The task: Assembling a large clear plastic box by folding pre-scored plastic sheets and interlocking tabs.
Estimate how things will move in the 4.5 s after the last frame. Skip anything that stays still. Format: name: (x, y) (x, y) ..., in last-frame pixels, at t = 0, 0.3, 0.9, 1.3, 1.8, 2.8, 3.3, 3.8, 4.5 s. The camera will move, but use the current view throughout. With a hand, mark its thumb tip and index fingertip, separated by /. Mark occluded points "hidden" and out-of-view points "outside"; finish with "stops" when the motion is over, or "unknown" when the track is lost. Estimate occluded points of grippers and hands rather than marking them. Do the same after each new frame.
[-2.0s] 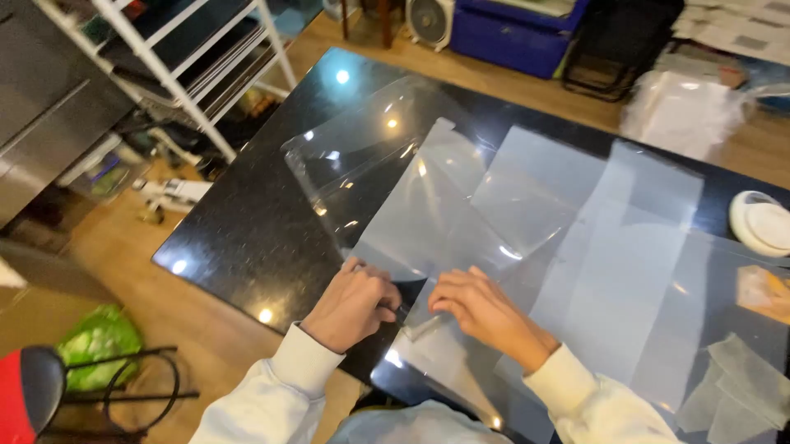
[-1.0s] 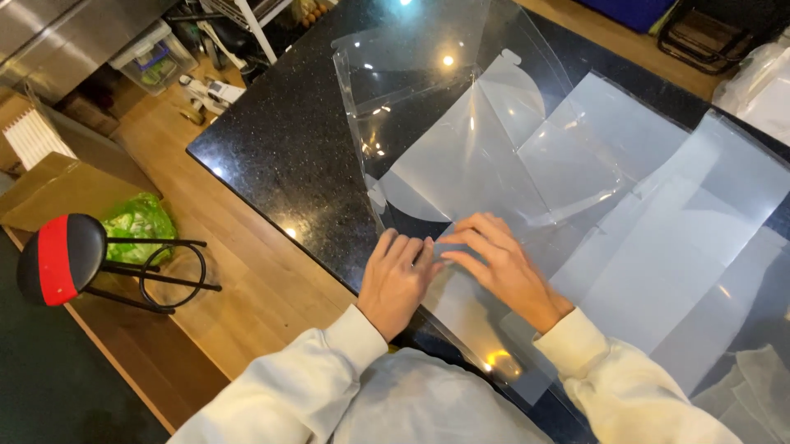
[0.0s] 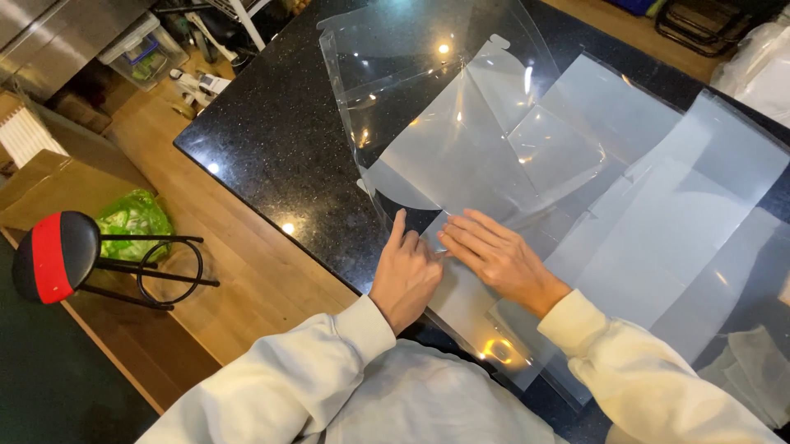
clear plastic box: (459, 118) (459, 117) (456, 123) (455, 127) (455, 123) (444, 136) (439, 134) (451, 125) (451, 126)
left hand: (434, 255)/(422, 260) (439, 242)/(440, 226) (453, 255)/(449, 256) (448, 264)/(454, 234) (477, 249)/(491, 248) (472, 253)/(487, 248) (468, 259)/(485, 253) (491, 240)/(490, 233) (484, 244)/(489, 238)
right hand: (446, 248)/(440, 236) (466, 232)/(458, 215) (471, 234)/(459, 226) (506, 232)/(501, 201) (501, 219)/(505, 217) (538, 212)/(543, 206) (592, 201)/(563, 186) (522, 230)/(517, 205) (511, 226)/(500, 212)

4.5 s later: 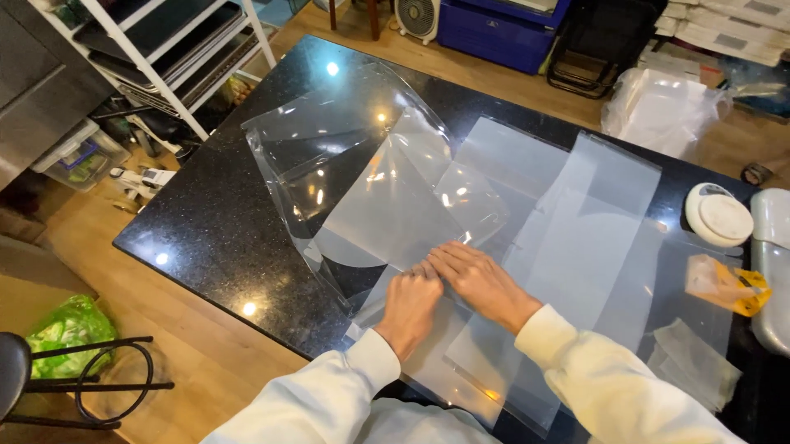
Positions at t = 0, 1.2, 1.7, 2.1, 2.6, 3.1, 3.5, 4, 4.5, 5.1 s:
clear plastic box: (373, 191) (337, 192) (315, 205) (308, 186) (292, 194) (283, 196) (294, 197) (289, 197) (284, 197) (295, 195)
left hand: (423, 289)/(426, 283) (306, 294)/(298, 296) (242, 245)/(242, 239) (241, 214)/(258, 216) (192, 245)/(202, 256) (202, 269)/(192, 260) (243, 275)/(231, 247) (239, 269)/(234, 248) (228, 273)/(229, 260) (270, 274)/(275, 258)
right hand: (439, 269)/(428, 258) (393, 307)/(404, 298) (377, 286)/(399, 284) (284, 261)/(284, 258) (244, 263)/(246, 267) (241, 254)/(246, 270) (245, 253)/(245, 267) (244, 267)/(234, 251) (258, 272)/(235, 255) (293, 268)/(269, 244)

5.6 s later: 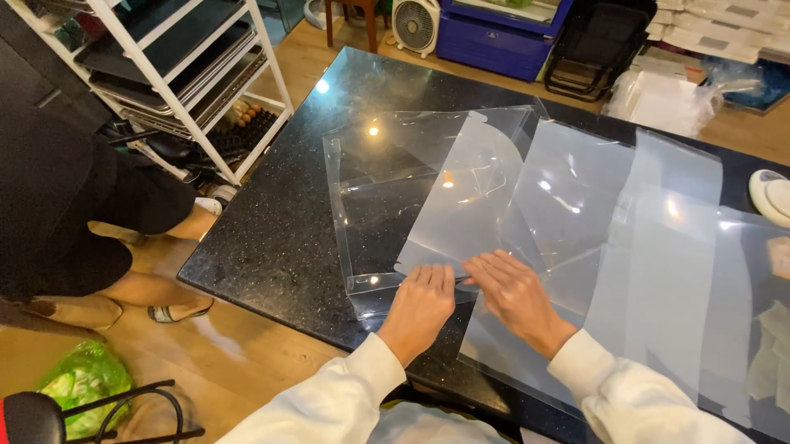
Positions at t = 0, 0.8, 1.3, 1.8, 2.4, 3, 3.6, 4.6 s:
left hand: (435, 299)/(446, 274) (478, 299)/(485, 281) (463, 290)/(481, 269) (468, 294)/(479, 284) (456, 294)/(498, 265) (343, 201)/(375, 185) (387, 288)/(401, 263) (429, 292)/(419, 264)
right hand: (478, 278)/(463, 263) (512, 273)/(495, 266) (546, 266)/(541, 240) (554, 269)/(536, 257) (542, 300)/(541, 275) (481, 291)/(483, 295) (540, 252)/(538, 252) (537, 240)/(534, 242)

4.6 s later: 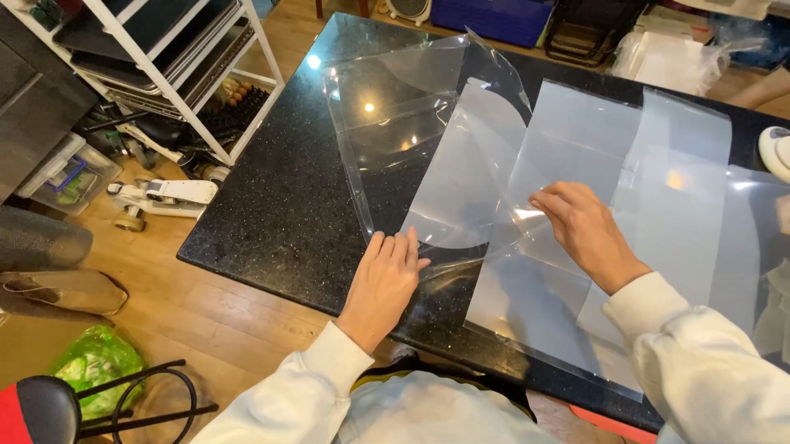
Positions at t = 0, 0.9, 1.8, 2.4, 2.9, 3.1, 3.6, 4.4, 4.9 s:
clear plastic box: (432, 160) (428, 157) (438, 151) (429, 156) (426, 160) (422, 163) (422, 168) (433, 158) (461, 168)
left hand: (428, 261)/(417, 234) (443, 264)/(435, 235) (438, 270)/(434, 248) (440, 276)/(451, 235) (461, 280)/(463, 228) (491, 258)/(490, 228) (473, 263)/(479, 260) (413, 251)/(424, 246) (339, 168)/(352, 172)
right hand: (538, 205)/(534, 208) (514, 243)/(529, 214) (461, 255)/(455, 229) (468, 264)/(460, 224) (518, 245)/(519, 216) (522, 243)/(523, 225) (505, 252)/(501, 229) (540, 230)/(543, 216) (461, 261)/(450, 240)

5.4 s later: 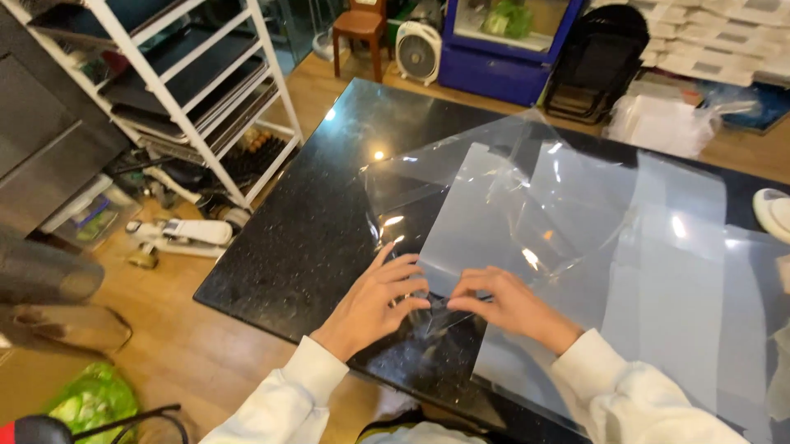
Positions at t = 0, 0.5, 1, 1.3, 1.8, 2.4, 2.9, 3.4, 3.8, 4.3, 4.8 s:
left hand: (431, 304)/(431, 290) (431, 307)/(428, 296) (436, 303)/(431, 298) (438, 304)/(434, 305) (434, 314)/(431, 314) (454, 339)/(436, 286) (378, 313)/(400, 272) (399, 305)/(404, 267) (432, 296)/(419, 268) (417, 299)/(418, 272) (514, 299)/(512, 271)
right hand: (448, 304)/(453, 310) (447, 307)/(446, 303) (454, 299)/(446, 300) (445, 303)/(442, 305) (440, 306)/(436, 310) (438, 301)/(442, 303) (517, 278)/(509, 269) (480, 292)/(482, 264) (483, 295)/(483, 264) (532, 284)/(528, 261) (534, 295)/(528, 270)

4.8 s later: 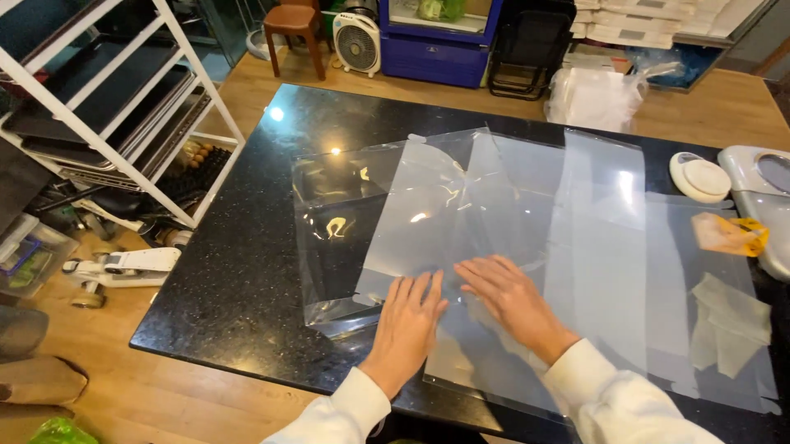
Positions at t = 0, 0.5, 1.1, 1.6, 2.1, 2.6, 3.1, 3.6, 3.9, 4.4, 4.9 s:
clear plastic box: (413, 228) (416, 222) (428, 214) (424, 215) (423, 214) (414, 214) (420, 216) (416, 216) stops
left hand: (445, 300)/(440, 273) (504, 266)/(491, 281) (499, 254)/(497, 270) (530, 243)/(531, 250) (531, 248)/(529, 252) (522, 256)/(530, 256) (527, 250)/(518, 242) (333, 284)/(300, 275) (326, 289)/(299, 277) (313, 290)/(294, 277) (317, 293)/(295, 274)
right hand: (465, 292)/(456, 269) (556, 231)/(519, 245) (547, 229)/(544, 239) (543, 237)/(540, 232) (543, 244)/(541, 237) (540, 251)/(544, 247) (535, 259)/(511, 201) (526, 241)/(525, 226) (523, 250)/(527, 229) (495, 260)/(531, 243) (497, 263)/(541, 238)

